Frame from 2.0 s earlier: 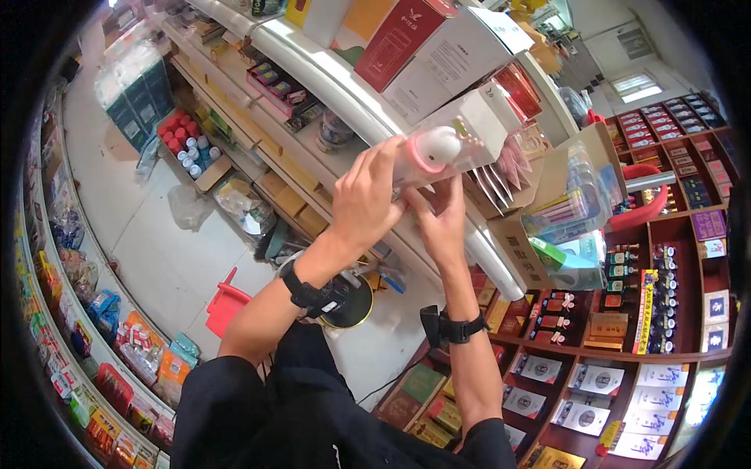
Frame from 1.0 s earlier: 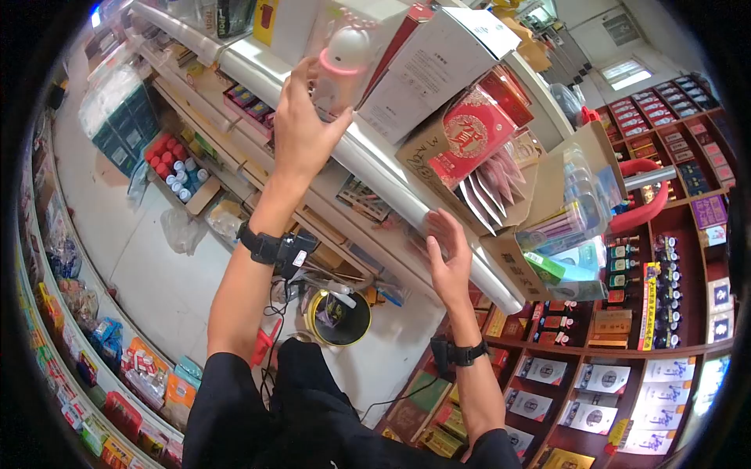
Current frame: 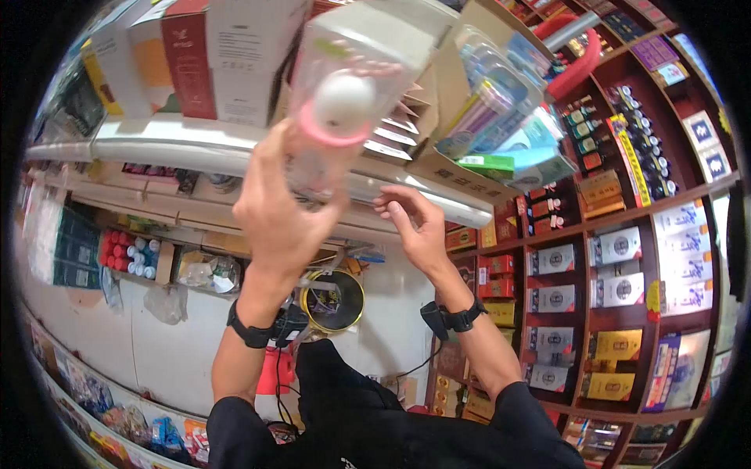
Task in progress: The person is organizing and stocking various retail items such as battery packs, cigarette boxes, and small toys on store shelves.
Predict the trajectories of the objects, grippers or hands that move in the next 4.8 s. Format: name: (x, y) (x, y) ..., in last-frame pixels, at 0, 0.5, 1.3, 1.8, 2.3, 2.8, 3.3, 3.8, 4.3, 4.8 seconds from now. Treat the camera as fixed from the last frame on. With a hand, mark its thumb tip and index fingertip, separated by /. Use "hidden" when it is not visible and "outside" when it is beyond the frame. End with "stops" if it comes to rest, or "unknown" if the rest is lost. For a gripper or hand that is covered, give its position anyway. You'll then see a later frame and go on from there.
pink baby bottle in clear box: (338, 115) (567, 124) (541, 111) (537, 121) (534, 124) hidden hidden hidden hidden hidden
left hand: (334, 173)/(287, 116) (538, 171)/(542, 120) (528, 145)/(529, 122) (511, 145)/(511, 137) (498, 152)/(519, 142) (500, 260)/(516, 253) (482, 382)/(490, 384) (454, 456)/(457, 457) (410, 441)/(412, 442) (375, 422)/(377, 423)
right hand: (390, 209)/(384, 188) (520, 211)/(532, 185) (508, 201)/(517, 175) (512, 211)/(524, 189) (497, 220)/(510, 193) (467, 294)/(474, 278) (407, 417)/(410, 411) outside (298, 450)/(300, 449) (326, 428)/(327, 426)

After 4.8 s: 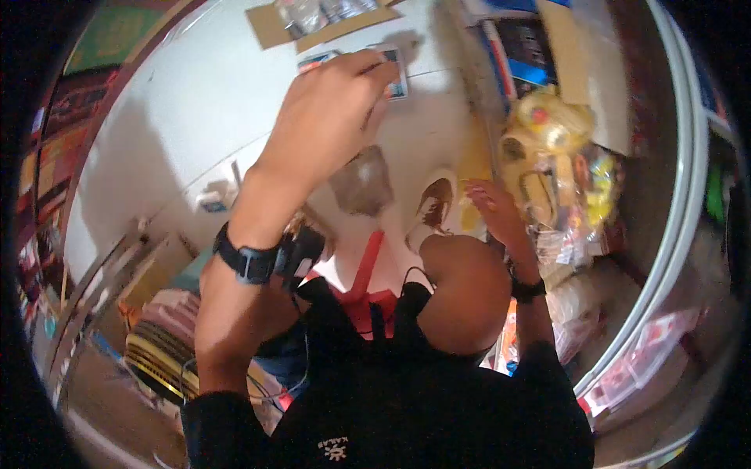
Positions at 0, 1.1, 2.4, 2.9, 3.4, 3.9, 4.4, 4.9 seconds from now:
clear tub with white and black thread spools: hidden hidden (729, 292) (719, 334) (711, 355) (712, 333) (708, 340) (657, 300)
left hand: (381, 92)/(389, 80) (355, 141)/(377, 123) (442, 239)/(461, 222) (544, 268)/(586, 247) unknown
right hand: (470, 198)/(465, 189) (518, 157)/(503, 134) (709, 272)/(713, 266) (693, 312)/(696, 305) (672, 362)/(691, 363) (659, 352)/(680, 357) (686, 338)/(694, 306) (662, 269)/(667, 225)

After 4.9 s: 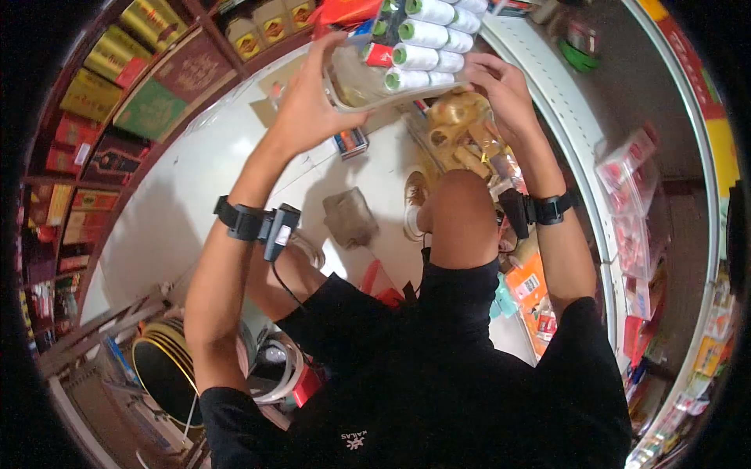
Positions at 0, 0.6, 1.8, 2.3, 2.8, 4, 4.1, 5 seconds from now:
clear tub with white and black thread spools: (411, 53) (261, 118) (257, 131) (255, 139) stops
left hand: (368, 108)/(343, 34) (247, 170)/(232, 130) (249, 158)/(237, 140) (237, 195)/(236, 187) (292, 58)/(298, 44) (348, 125)/(363, 110) (338, 123)/(351, 112) (374, 55)/(333, 5)
right hand: (466, 68)/(463, 60) (304, 127)/(307, 119) (283, 145)/(287, 141) (296, 145)/(292, 144) (441, 15)/(448, 8) outside outside (417, 22)/outside

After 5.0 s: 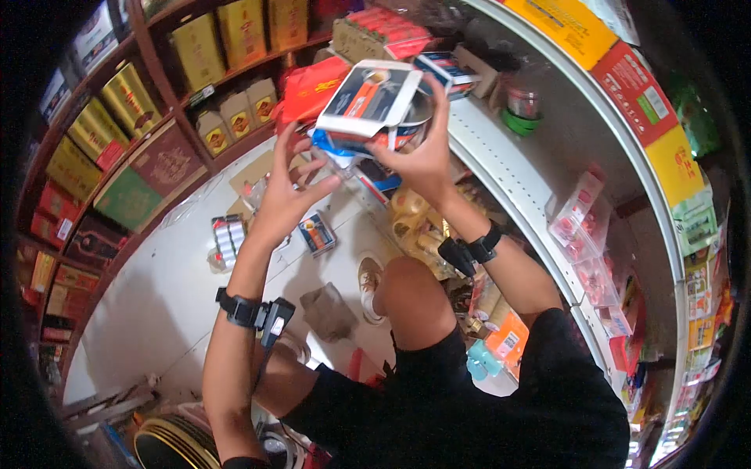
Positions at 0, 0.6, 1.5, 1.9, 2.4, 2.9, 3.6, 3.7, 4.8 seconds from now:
navy and orange scissors box with loose lid: (373, 106) (255, 195) (277, 265) (279, 265) (281, 255) stops
slim silvery packet: hidden hidden hidden hidden (285, 237) (305, 226) hidden hidden hidden
left hand: (337, 181)/(297, 126) (258, 229)/(250, 183) (278, 277)/(265, 258) (276, 283)/(264, 263) (277, 269)/(267, 255) (270, 273)/(269, 263) (218, 243)/(222, 234) (226, 207)/(231, 195) (331, 214)/(340, 211)
right hand: (372, 146)/(425, 78) (273, 226)/(274, 159) (286, 265)/(281, 255) (310, 222)/(312, 222) (302, 254)/(296, 245) (307, 245)/(309, 237) (356, 230)/(350, 223) (349, 208)/(343, 200) (434, 88)/(453, 76)

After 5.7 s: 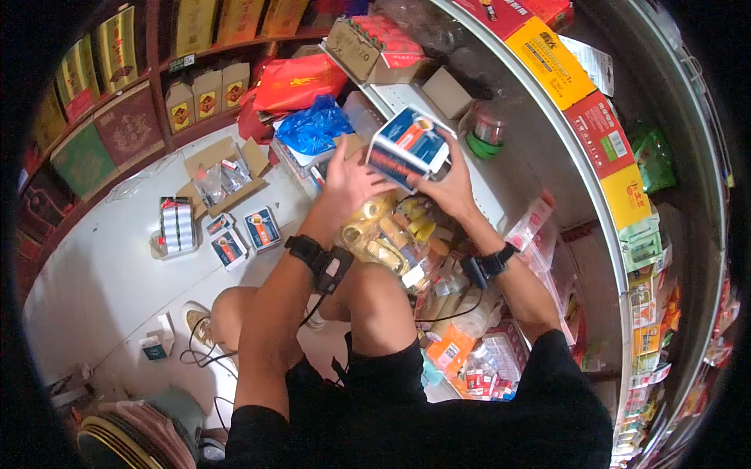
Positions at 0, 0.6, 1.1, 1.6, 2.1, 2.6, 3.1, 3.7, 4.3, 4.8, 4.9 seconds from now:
navy and orange scissors box: (408, 148) (266, 219) (271, 235) (293, 256) (273, 254) (268, 241) stops
cardboard box with red thread spools: (373, 49) (373, 49) (373, 49) (373, 49) (373, 49) (373, 49) (373, 49) (364, 46) (372, 49) (379, 63) (391, 65)
left hand: (349, 138)/(378, 147) (251, 188)/(265, 199) (268, 226)/(254, 227) (289, 261)/(286, 257) (271, 251)/(260, 248) (262, 267)/(264, 270) (247, 208)/(250, 202) (260, 217)/(259, 214) (276, 214)/(273, 206) (273, 194)/(270, 179) (292, 169)/(286, 147)
right hand: (414, 179)/(441, 132) (292, 252)/(284, 181) (278, 228)/(273, 235) (293, 246)/(293, 252) (275, 248)/(276, 253) (286, 232)/(290, 234) (321, 172)/(320, 164) (364, 70)/(393, 56) (377, 67)/(392, 62) (400, 86)/(408, 82) (413, 89)/(418, 85)

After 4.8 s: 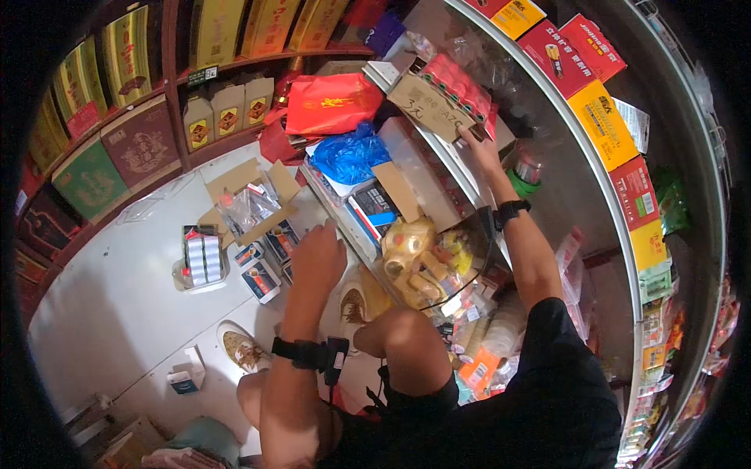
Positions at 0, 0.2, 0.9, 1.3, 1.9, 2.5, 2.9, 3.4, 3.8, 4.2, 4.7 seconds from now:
cardboard box with red thread spools: (441, 102) (452, 105) (461, 112) (463, 121) (462, 120) (468, 144) (435, 156) (284, 222) (223, 279) (199, 303) (201, 285)
left hand: (339, 243)/(333, 226) (363, 219)/(356, 195) (412, 115)/(417, 111) (421, 133)/(411, 125) (423, 119)/(419, 110) (422, 141)/(420, 115) (366, 134)/(361, 118) (225, 235)/(212, 208) (190, 301)/(188, 291) (178, 326)/(178, 318) (160, 313)/(156, 312)
right hand: (462, 130)/(465, 124) (473, 133)/(474, 127) (491, 142)/(485, 128) (500, 156)/(491, 142) (512, 131)/(493, 126) (519, 157)/(503, 148) (486, 176)/(469, 164) (323, 220)/(313, 205) (244, 265)/(238, 257) (213, 288)/(207, 282) (217, 273)/(213, 264)

